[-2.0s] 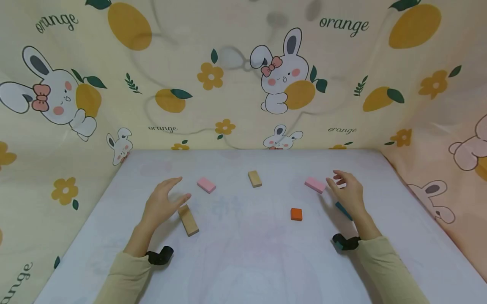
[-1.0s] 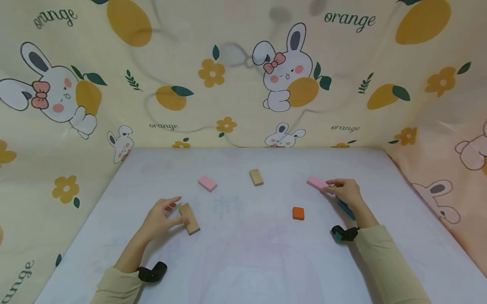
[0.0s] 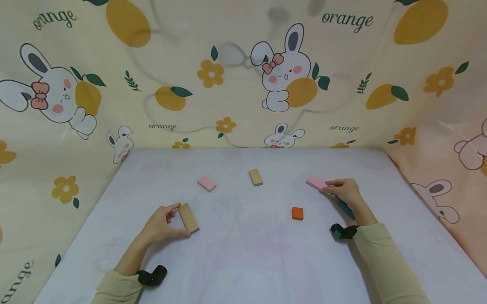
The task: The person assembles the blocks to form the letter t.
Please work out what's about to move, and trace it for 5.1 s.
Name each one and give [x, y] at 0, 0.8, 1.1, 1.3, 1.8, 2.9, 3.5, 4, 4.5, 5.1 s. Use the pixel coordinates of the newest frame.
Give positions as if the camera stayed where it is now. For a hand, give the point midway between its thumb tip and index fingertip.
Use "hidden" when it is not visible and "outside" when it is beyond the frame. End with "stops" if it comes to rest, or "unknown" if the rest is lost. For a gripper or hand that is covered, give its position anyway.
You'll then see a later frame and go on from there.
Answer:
long wooden block: [189, 219] [189, 219] [188, 216] [188, 215] [192, 212] [203, 210] [210, 209] [219, 210] [228, 211] [237, 211]
left hand: [190, 219] [190, 221] [190, 218] [190, 217] [194, 214] [206, 211] [212, 211] [221, 210] [230, 211] [240, 212]

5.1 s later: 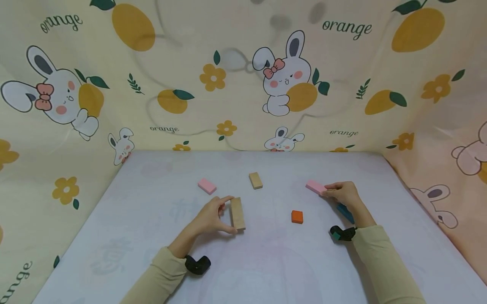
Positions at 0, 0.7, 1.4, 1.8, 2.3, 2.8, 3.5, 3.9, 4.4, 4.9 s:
long wooden block: [237, 214] [245, 215] [253, 215] [256, 217] [257, 218] stops
left hand: [240, 214] [248, 215] [255, 215] [259, 216] [260, 217] [260, 220] [259, 218] [258, 220] [255, 221] [261, 237]

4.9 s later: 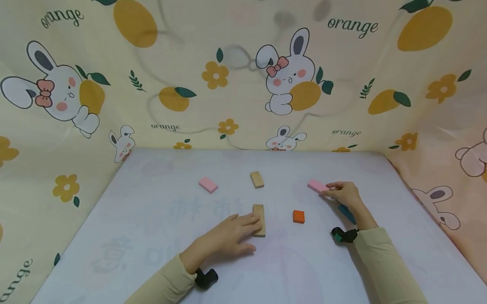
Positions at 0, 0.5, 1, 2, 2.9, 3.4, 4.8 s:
pink block: [318, 187] [318, 187] [319, 187] [314, 187] [309, 189] [308, 191] [294, 196]
right hand: [328, 189] [327, 190] [328, 190] [324, 189] [320, 190] [318, 192] [303, 197]

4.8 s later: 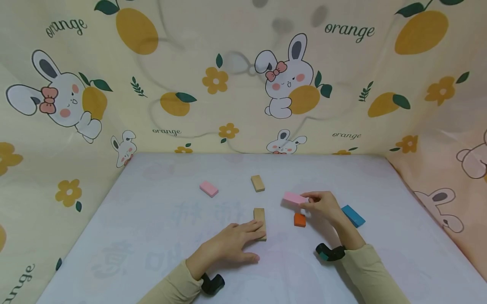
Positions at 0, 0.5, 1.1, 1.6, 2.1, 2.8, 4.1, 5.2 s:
pink block: [294, 199] [290, 199] [283, 201] [280, 201] [276, 202] [271, 202] stops
right hand: [304, 200] [299, 200] [292, 202] [289, 201] [285, 201] [281, 201] [277, 204] [279, 200]

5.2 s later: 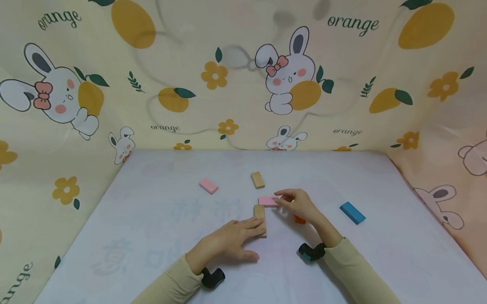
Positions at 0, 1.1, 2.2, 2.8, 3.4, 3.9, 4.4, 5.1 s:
left hand: [267, 244] [267, 242] [261, 227] [248, 206] [232, 191] [221, 184] [212, 181] [210, 184]
right hand: [280, 198] [265, 218] [271, 216] unknown

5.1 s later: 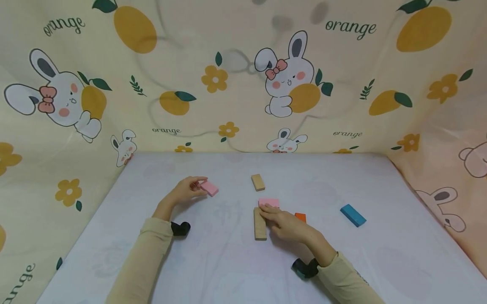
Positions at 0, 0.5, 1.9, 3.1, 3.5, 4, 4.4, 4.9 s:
pink block: [209, 187] [209, 187] [210, 186] [214, 188] [218, 191] [227, 195] [230, 197] [235, 197]
left hand: [211, 186] [210, 185] [211, 186] [215, 189] [219, 191] [227, 195] [230, 199] [235, 198]

